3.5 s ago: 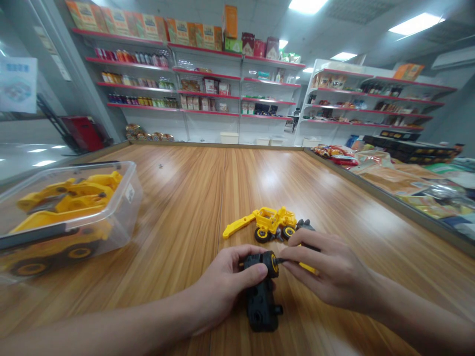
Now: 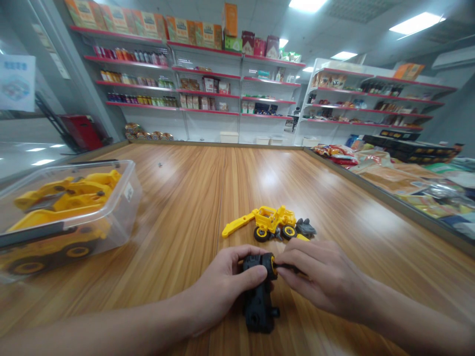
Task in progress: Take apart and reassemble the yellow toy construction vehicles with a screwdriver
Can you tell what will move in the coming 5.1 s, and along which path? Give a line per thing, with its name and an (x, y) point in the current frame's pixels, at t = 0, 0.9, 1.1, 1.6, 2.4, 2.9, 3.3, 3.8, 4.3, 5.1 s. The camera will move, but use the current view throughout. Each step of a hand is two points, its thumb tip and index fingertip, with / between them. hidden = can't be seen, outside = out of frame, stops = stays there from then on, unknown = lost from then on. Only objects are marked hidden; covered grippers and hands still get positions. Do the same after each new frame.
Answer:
black toy chassis: (258, 299) (267, 298) (273, 291) (249, 247) (247, 236) (246, 231) (246, 246) (246, 249) (245, 249) (242, 246)
black screwdriver: (291, 268) (301, 260) (311, 247) (291, 240) (279, 251) (288, 249) (303, 245) (302, 250) (300, 253) (306, 251)
large black and yellow wheel: (269, 266) (270, 262) (268, 256) hidden hidden hidden hidden hidden hidden hidden
large black and yellow wheel: (261, 233) (261, 233) (261, 233) (265, 237) (269, 243) (270, 241) (274, 236) (272, 241) (269, 246) (263, 246)
left hand: (270, 271)/(274, 260) (275, 287)/(279, 248) (270, 275)/(269, 244) (242, 230)/(247, 231) (238, 235)/(248, 229) (241, 237)/(249, 231) (257, 256)/(261, 242) (259, 264)/(265, 246) (256, 267)/(265, 245) (248, 251)/(259, 242)
right hand: (285, 271)/(279, 269) (280, 259)/(280, 269) (290, 244)/(286, 247) (284, 248)/(279, 239) (271, 252)/(272, 248) (276, 250)/(271, 245) (283, 244)/(277, 234) (279, 250)/(275, 239) (275, 258)/(275, 244) (290, 262)/(284, 255)

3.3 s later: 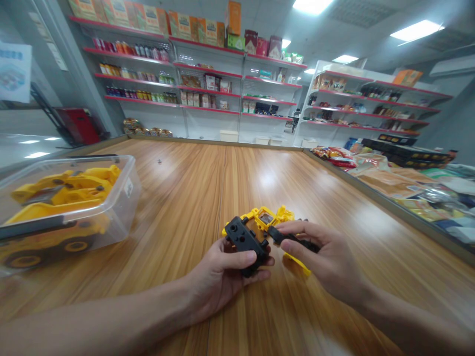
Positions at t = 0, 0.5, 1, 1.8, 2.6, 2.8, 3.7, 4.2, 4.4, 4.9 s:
black toy chassis: (246, 244) (247, 247) (246, 247) (243, 244) (249, 255) (252, 262) (247, 249) (251, 257) stops
black screwdriver: (303, 244) (302, 249) (300, 252) (306, 251) (299, 274) (300, 280) (302, 267) (300, 271) stops
large black and yellow wheel: (275, 235) (272, 240) (270, 245) (263, 245) (270, 274) (274, 283) (268, 264) (272, 273) stops
left hand: (258, 255)/(262, 241) (259, 263)/(266, 245) (257, 265)/(265, 244) (249, 250)/(260, 241) (271, 274)/(267, 259) (274, 285)/(270, 268) (266, 260)/(266, 255) (273, 273)/(268, 264) (274, 274)/(268, 262) (274, 273)/(267, 260)
right hand: (283, 244)/(278, 233) (280, 249)/(276, 238) (276, 257)/(276, 243) (289, 261)/(284, 254) (285, 281)/(285, 279) (288, 289)/(292, 293) (287, 269)/(284, 274) (291, 276)/(287, 276) stops

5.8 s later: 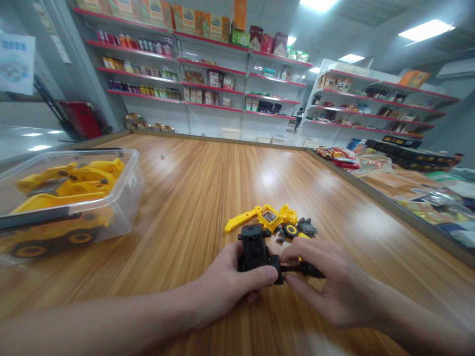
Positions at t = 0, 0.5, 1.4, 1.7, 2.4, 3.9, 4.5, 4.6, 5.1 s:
black toy chassis: (255, 252) (253, 249) (255, 249) (255, 249) (258, 256) (273, 271) (268, 278) (266, 279) (267, 282)
black screwdriver: (306, 269) (304, 269) (306, 266) (310, 261) (304, 234) (311, 240) (313, 249) stops
large black and yellow wheel: hidden hidden hidden hidden (242, 274) (261, 297) (254, 300) (252, 300) (254, 304)
large black and yellow wheel: (276, 269) (275, 265) (276, 265) (276, 264) (275, 268) (294, 274) (287, 281) stops
small black and yellow wheel: (291, 230) (291, 230) (291, 230) (291, 230) (291, 230) (279, 236) (277, 242) stops
left hand: (279, 270)/(270, 259) (277, 265)/(268, 254) (276, 264)/(270, 255) (276, 262)/(270, 251) (252, 242)/(272, 239) (267, 254)/(269, 245) (272, 261)/(273, 248) (273, 262)/(274, 249) (275, 267)/(284, 254)
right hand: (293, 274)/(290, 273) (290, 271)/(288, 274) (288, 268)/(287, 271) (291, 255)/(300, 273) (294, 233)/(292, 232) (288, 237)/(282, 234) (288, 250)/(282, 243) (288, 252)/(282, 244) (289, 254)/(281, 242)

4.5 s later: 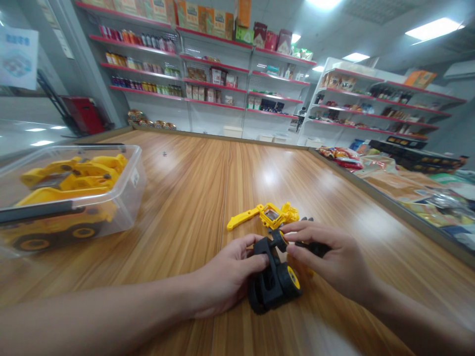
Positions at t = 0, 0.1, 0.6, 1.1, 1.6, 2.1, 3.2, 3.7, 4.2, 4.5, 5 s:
black toy chassis: (270, 276) (269, 277) (270, 280) (270, 281) (270, 283) (263, 289) (258, 292) (260, 295) (260, 297) (261, 299) (262, 302)
black screwdriver: (316, 248) (316, 249) (317, 251) (315, 255) (312, 256) (315, 252) (314, 256) (301, 262) (299, 266) (299, 268) (302, 270)
large black and yellow wheel: (256, 298) (254, 298) (256, 302) (257, 305) (255, 305) (246, 308) (236, 309) (235, 311) (237, 315) (239, 318) (238, 321)
large black and yellow wheel: (289, 280) (288, 281) (291, 283) (292, 287) (292, 289) (284, 295) (279, 301) (279, 305) (282, 312) (283, 314) (283, 321)
small black and yellow wheel: (280, 240) (280, 241) (281, 242) (280, 244) (277, 248) (275, 251) (275, 259) (277, 260) (278, 263) (279, 264) (280, 267)
left hand: (275, 259)/(275, 247) (276, 260)/(276, 247) (278, 266)/(286, 253) (278, 265)/(286, 254) (277, 270)/(286, 253) (278, 254)/(281, 253) (277, 257)/(285, 264) (279, 261)/(283, 267) (282, 265)/(282, 271) (283, 267)/(283, 272) (285, 271)/(288, 273)
right hand: (290, 248)/(285, 242) (291, 251)/(285, 243) (292, 253)/(284, 240) (293, 254)/(282, 241) (291, 256)/(279, 244) (298, 252)/(284, 241) (303, 260)/(283, 252) (298, 264)/(287, 260) (298, 270)/(286, 266) (295, 269)/(287, 267) (296, 273)/(292, 274)

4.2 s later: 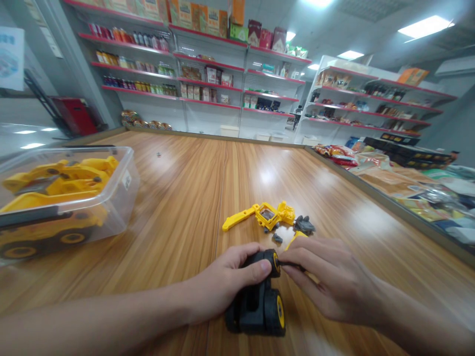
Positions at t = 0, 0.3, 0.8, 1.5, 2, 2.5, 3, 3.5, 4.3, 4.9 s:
black toy chassis: (255, 298) (255, 300) (256, 303) (259, 306) (261, 310) (249, 241) (241, 247) (235, 250) stops
black screwdriver: (294, 265) (294, 267) (297, 269) (304, 269) (322, 232) (310, 231) (314, 238) (319, 220) (310, 243) (310, 245)
large black and yellow wheel: (232, 317) (233, 320) (232, 324) (237, 329) (237, 335) (268, 223) (257, 223) (248, 223) stops
large black and yellow wheel: (276, 312) (278, 315) (277, 321) (279, 324) (287, 329) hidden hidden hidden hidden hidden
yellow toy scoop bucket: (298, 236) (298, 236) (298, 236) (298, 236) (298, 236) (298, 236) (298, 236) (298, 236) (301, 249) (302, 250)
left hand: (276, 265)/(277, 271) (278, 267)/(278, 272) (279, 271)/(283, 272) (281, 278)/(280, 277) (278, 277)/(279, 266) (247, 234)/(246, 235) (243, 231)/(253, 234) (237, 227)/(252, 236) stops
right hand: (293, 269)/(281, 265) (290, 268)/(282, 266) (291, 272)/(287, 274) (285, 269)/(297, 290) (303, 228)/(307, 243) (296, 229)/(295, 230) (299, 236)/(304, 231) (308, 218)/(303, 215) (296, 260)/(293, 237) (295, 261)/(294, 244)

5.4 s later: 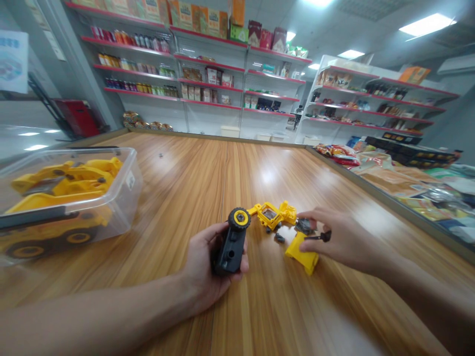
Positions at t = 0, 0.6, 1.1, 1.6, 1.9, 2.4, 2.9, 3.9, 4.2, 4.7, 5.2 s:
black toy chassis: (231, 248) (233, 248) (232, 248) (235, 249) (234, 249) (234, 250) (236, 251) (237, 251) (238, 250) (246, 244) (245, 237)
black screwdriver: (319, 236) (321, 252) (339, 219) (315, 236) (287, 226) (314, 210) (318, 210) (289, 222) (283, 228) (288, 223) (302, 227)
large black and yellow wheel: (240, 219) (241, 219) (240, 218) (242, 220) (243, 221) (244, 222) (245, 221) (246, 222) (248, 222) (254, 219) (250, 214)
yellow toy scoop bucket: (303, 252) (303, 250) (313, 208) (295, 252) stops
yellow toy cab frame: (269, 215) (269, 215) (269, 215) (269, 215) (270, 216) (299, 194) (303, 209) (307, 206) stops
left hand: (231, 225)/(243, 237) (231, 224)/(244, 238) (231, 224)/(244, 239) (232, 225)/(245, 241) (233, 225)/(246, 241) (233, 225)/(246, 241) (234, 225)/(246, 242) (235, 225)/(247, 238) (236, 225)/(247, 238) (243, 232)/(252, 225) (255, 237)/(257, 222)
right hand: (301, 240)/(299, 221) (307, 267)/(308, 240) (313, 223)/(313, 218) (294, 245)/(293, 219) (286, 225)/(274, 219) (311, 209)/(304, 203) (311, 210)/(305, 205) (283, 223)/(274, 216) (276, 230)/(270, 228) (276, 225)/(270, 221) (279, 229)/(271, 226)

